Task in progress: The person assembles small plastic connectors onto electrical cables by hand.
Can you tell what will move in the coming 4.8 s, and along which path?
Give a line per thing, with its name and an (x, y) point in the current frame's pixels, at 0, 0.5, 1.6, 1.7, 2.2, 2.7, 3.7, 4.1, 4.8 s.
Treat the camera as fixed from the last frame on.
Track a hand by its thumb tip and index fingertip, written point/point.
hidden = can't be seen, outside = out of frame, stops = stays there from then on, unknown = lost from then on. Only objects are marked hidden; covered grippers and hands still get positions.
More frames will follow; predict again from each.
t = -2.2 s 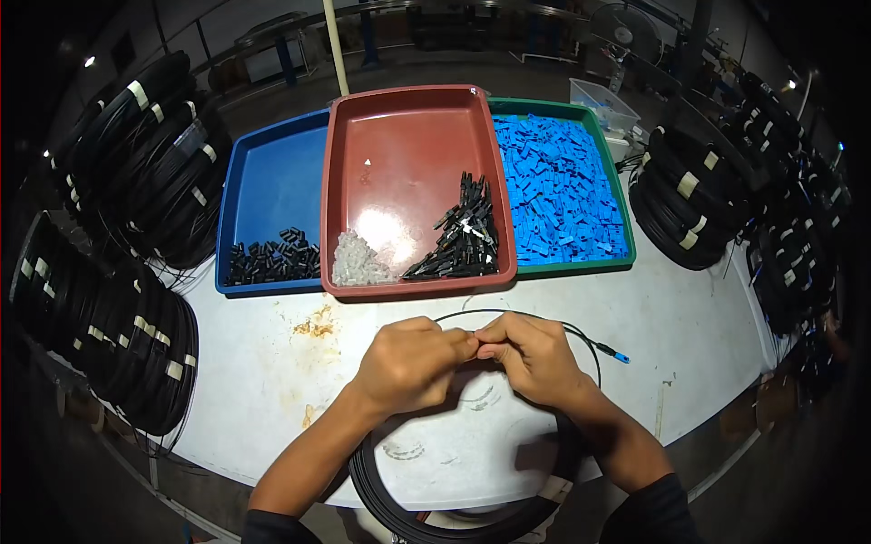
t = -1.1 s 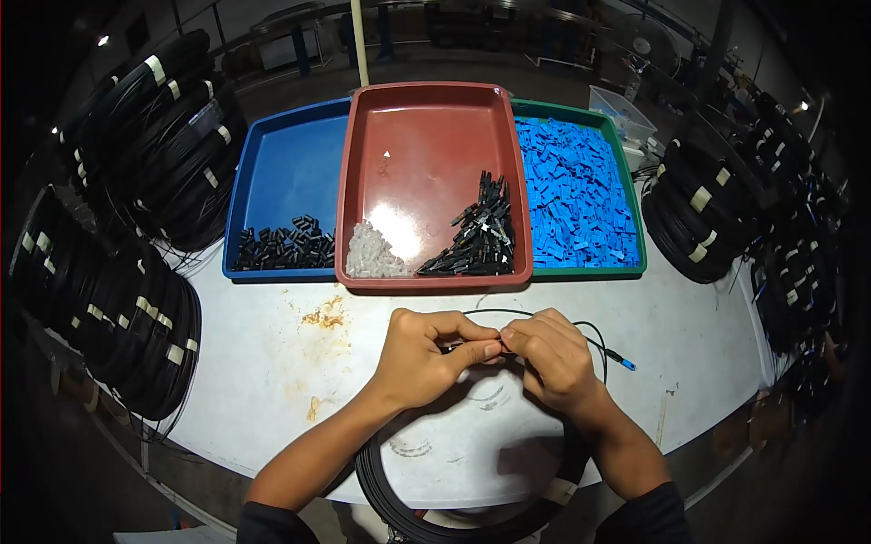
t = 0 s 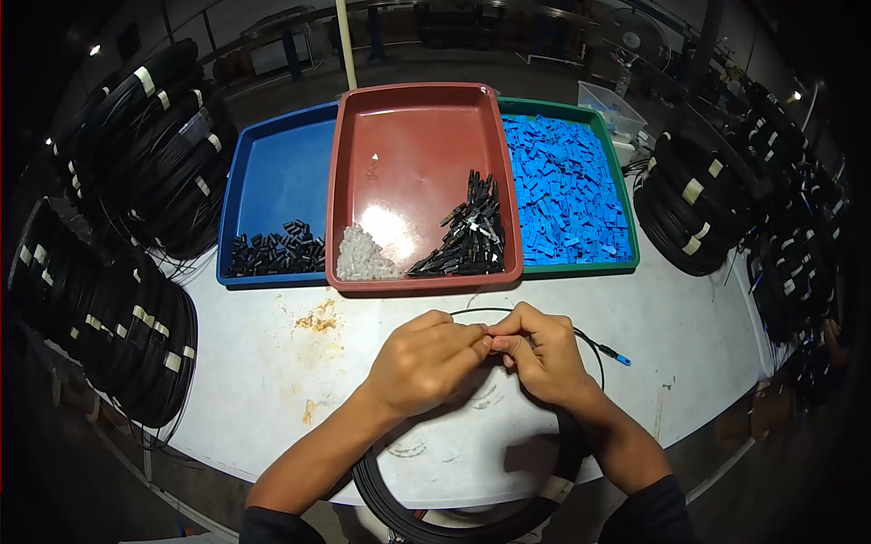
left hand: (474, 348)/(489, 341) (473, 348)/(477, 336) (479, 353)/(482, 342) (472, 352)/(482, 345) (470, 353)/(480, 339) (474, 353)/(480, 344) (463, 356)/(486, 344) (469, 359)/(483, 342) (465, 335)/(465, 298)
right hand: (496, 342)/(496, 341) (503, 341)/(503, 337) (502, 345)/(500, 343) (499, 348)/(498, 342) (499, 342)/(498, 335) (497, 348)/(500, 348) (504, 343)/(498, 343) (503, 343)/(502, 343) (507, 334)/(496, 321)

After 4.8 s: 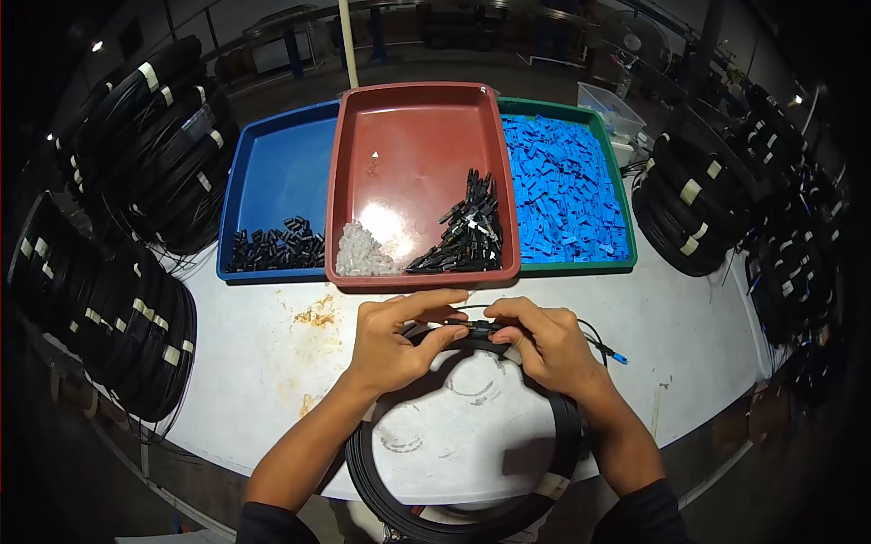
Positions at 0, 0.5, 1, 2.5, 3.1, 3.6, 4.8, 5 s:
coiled black cable: (464, 434) (464, 433) (465, 434) (460, 413) (455, 408) (454, 408) (462, 429) (461, 433)
black connector body: (478, 326) (463, 327) (453, 328) (471, 343) (482, 346) (480, 346) (476, 326) (472, 320)
small translucent white cap: hidden hidden hidden hidden hidden hidden (429, 257) (448, 277)
left hand: (461, 331)/(461, 294) (452, 326)/(454, 287) (455, 332)/(462, 298) (379, 257)/(388, 250) (383, 271)/(407, 268) (387, 273)/(395, 269) (413, 269)/(427, 259) (445, 291)/(447, 277)
right hand: (503, 330)/(492, 318) (513, 338)/(478, 324) (503, 343)/(467, 329) (495, 349)/(483, 337) (516, 353)/(487, 337) (513, 351)/(488, 339) (495, 333)/(488, 320) (492, 328)/(485, 315)

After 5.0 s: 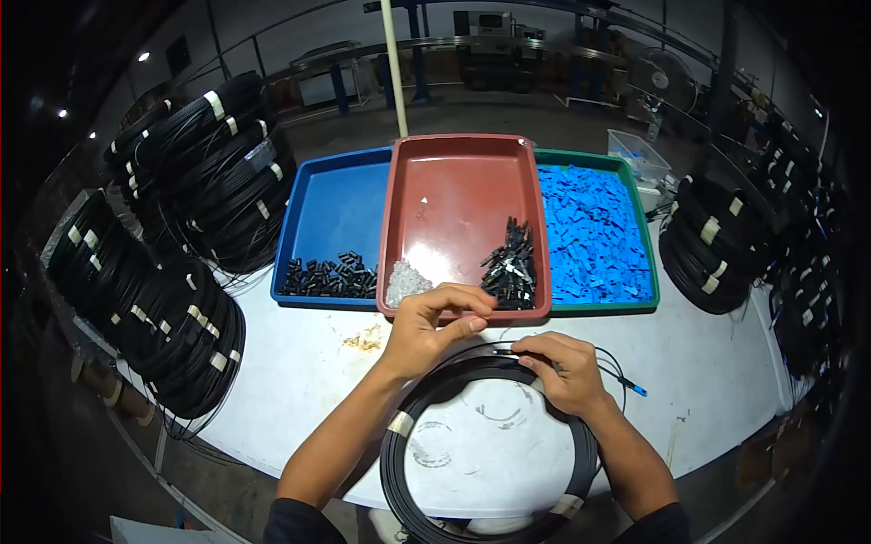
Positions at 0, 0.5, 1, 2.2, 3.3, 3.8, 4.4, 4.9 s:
black connector body: (506, 352) (514, 347) (512, 351) (509, 358) (509, 372) (507, 361) (501, 356) (510, 340)
small translucent white cap: (487, 313) (491, 342) (499, 350) (498, 356) (496, 377) (491, 359) (487, 352) (497, 335)
left hand: (485, 325)/(486, 313) (486, 349)/(489, 335) (491, 360)/(494, 347) (494, 366)/(497, 352) (490, 380)/(498, 368) (496, 365)/(496, 353) (489, 358)/(487, 337) (524, 275)/(527, 258)
right hand: (523, 361)/(518, 348) (529, 356)/(527, 343) (530, 359)/(527, 346) (528, 364)/(524, 350) (529, 373)/(522, 367) (522, 367)/(522, 357) (518, 364)/(514, 351) (522, 347)/(522, 339)

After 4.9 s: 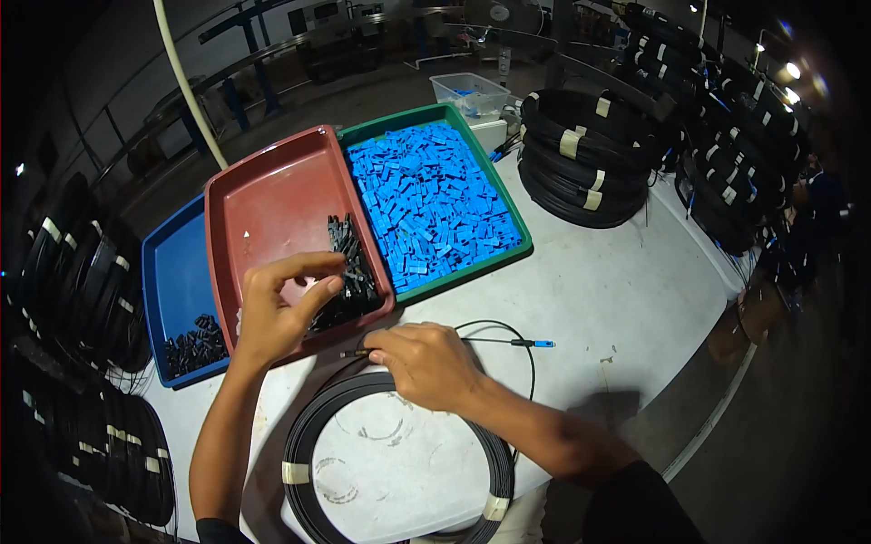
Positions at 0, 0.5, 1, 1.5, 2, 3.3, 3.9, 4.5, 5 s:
coiled black cable: (400, 462) (402, 440) (401, 431) (401, 432) (403, 430) (392, 464) (392, 478) stops
black connector body: (361, 354) (363, 359) (363, 362) (361, 365) (362, 366) (363, 356) (354, 367) (347, 386) (352, 388)
small translucent white cap: (344, 354) (350, 358) (349, 362) (346, 366) (348, 367) (347, 359) (336, 373) hidden hidden
blue connector housing: hidden hidden hidden hidden hidden (361, 251) (314, 370) (334, 386) hidden
left hand: (339, 284)/(339, 263) (402, 239)/(413, 225) (419, 222)/(437, 211) (414, 221)/(425, 212) (441, 216)/(456, 205) (367, 262)/(361, 245) (320, 378)/(318, 363) (336, 390)/(338, 377) (342, 397)/(340, 378)
right hand: (376, 356)/(374, 347) (381, 367)/(374, 354) (387, 371)/(374, 356) (393, 375)/(374, 359) (395, 378)/(375, 356) (379, 360)/(374, 349) (374, 377)/(368, 359) (373, 396)/(353, 382) (374, 404)/(359, 391)

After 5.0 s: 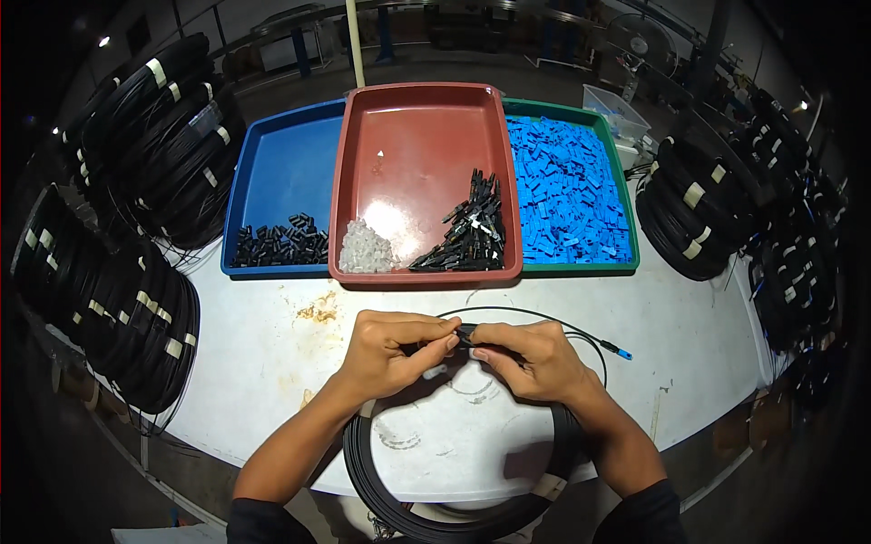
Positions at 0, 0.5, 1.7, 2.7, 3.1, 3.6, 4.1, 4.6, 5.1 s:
black connector body: (464, 333) (464, 333) (479, 312) (467, 330) (480, 326) (477, 344) stops
blue connector housing: hidden hidden (437, 323) (441, 333) (460, 331) (454, 348) (454, 343) (458, 341) hidden
left hand: (450, 339)/(455, 320) (448, 337)/(455, 320) (448, 329)/(447, 287) (455, 339)/(449, 297) (459, 347)/(456, 306) (461, 357)/(463, 309) (463, 350)/(462, 308) (464, 348)/(465, 316) (459, 348)/(466, 330)
right hand: (479, 356)/(472, 338) (477, 356)/(471, 337) (497, 320)/(502, 305) (486, 335)/(486, 319) (491, 332)/(494, 317) (493, 344)/(492, 337) (495, 342)/(493, 335) (495, 342)/(498, 334) (483, 347)/(490, 335)

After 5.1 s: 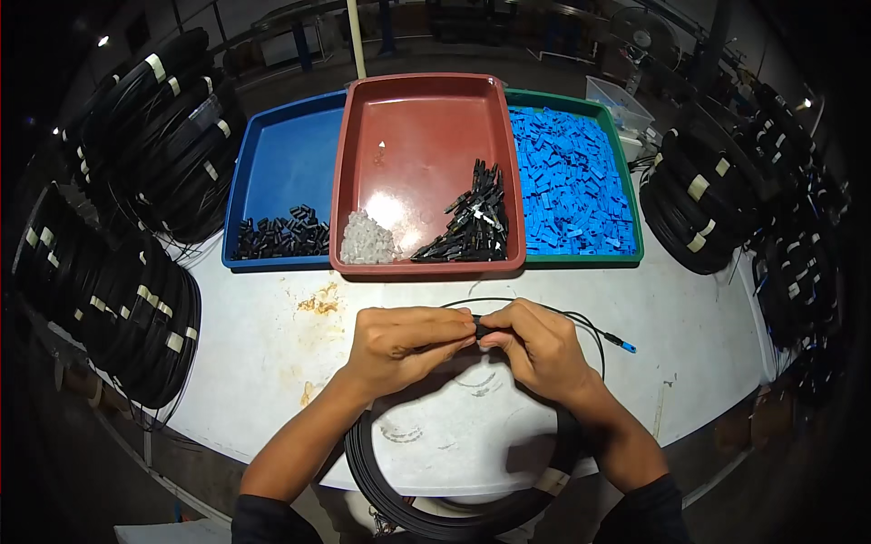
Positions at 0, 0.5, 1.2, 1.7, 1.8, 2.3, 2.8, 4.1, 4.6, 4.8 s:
left hand: (461, 340)/(468, 321) (465, 348)/(480, 333) (464, 347)/(465, 336) (464, 347)/(465, 335) (469, 347)/(468, 336) (467, 352)/(469, 337) (469, 351)/(473, 338) (473, 353)/(474, 333) (458, 352)/(471, 337) (477, 348)/(474, 341)
right hand: (486, 338)/(493, 326) (497, 345)/(497, 343) (495, 348)/(497, 343) (488, 350)/(490, 346) (492, 350)/(492, 345) (492, 350)/(492, 341) (494, 353)/(489, 339) (504, 351)/(497, 343) (492, 345)/(495, 341) (501, 346)/(496, 345)

